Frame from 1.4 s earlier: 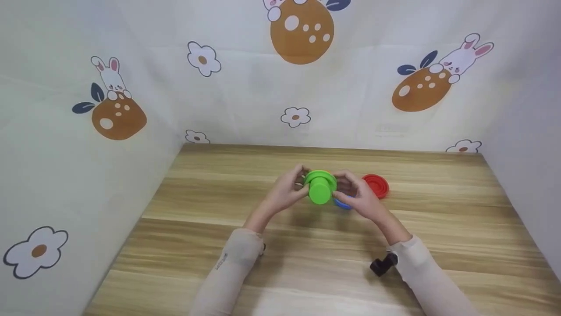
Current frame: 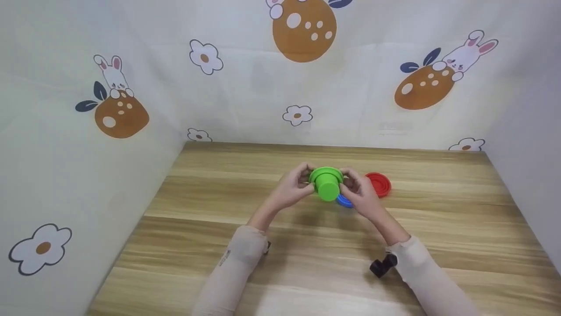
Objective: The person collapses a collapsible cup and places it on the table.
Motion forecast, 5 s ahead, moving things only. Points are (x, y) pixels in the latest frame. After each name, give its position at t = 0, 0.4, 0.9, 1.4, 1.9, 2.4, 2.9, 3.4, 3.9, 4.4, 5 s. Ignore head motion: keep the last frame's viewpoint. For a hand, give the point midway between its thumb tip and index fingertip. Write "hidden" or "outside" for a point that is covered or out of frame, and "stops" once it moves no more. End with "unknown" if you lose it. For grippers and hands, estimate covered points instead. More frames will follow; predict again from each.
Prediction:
right hand: (333, 183) (335, 183) (326, 189) (323, 193) (327, 188) stops

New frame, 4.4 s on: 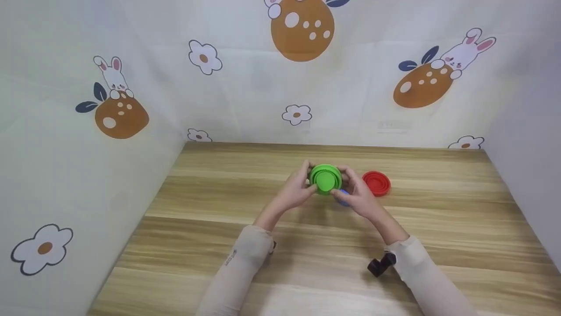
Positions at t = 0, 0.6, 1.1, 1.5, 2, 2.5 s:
green collapsible cup: (326, 179) (325, 180) (320, 178) (320, 179) (317, 175) (304, 185)
left hand: (315, 181) (319, 181) (313, 181) (313, 181) (302, 176) (293, 185)
right hand: (327, 183) (327, 183) (329, 180) (327, 181) (322, 178) (311, 188)

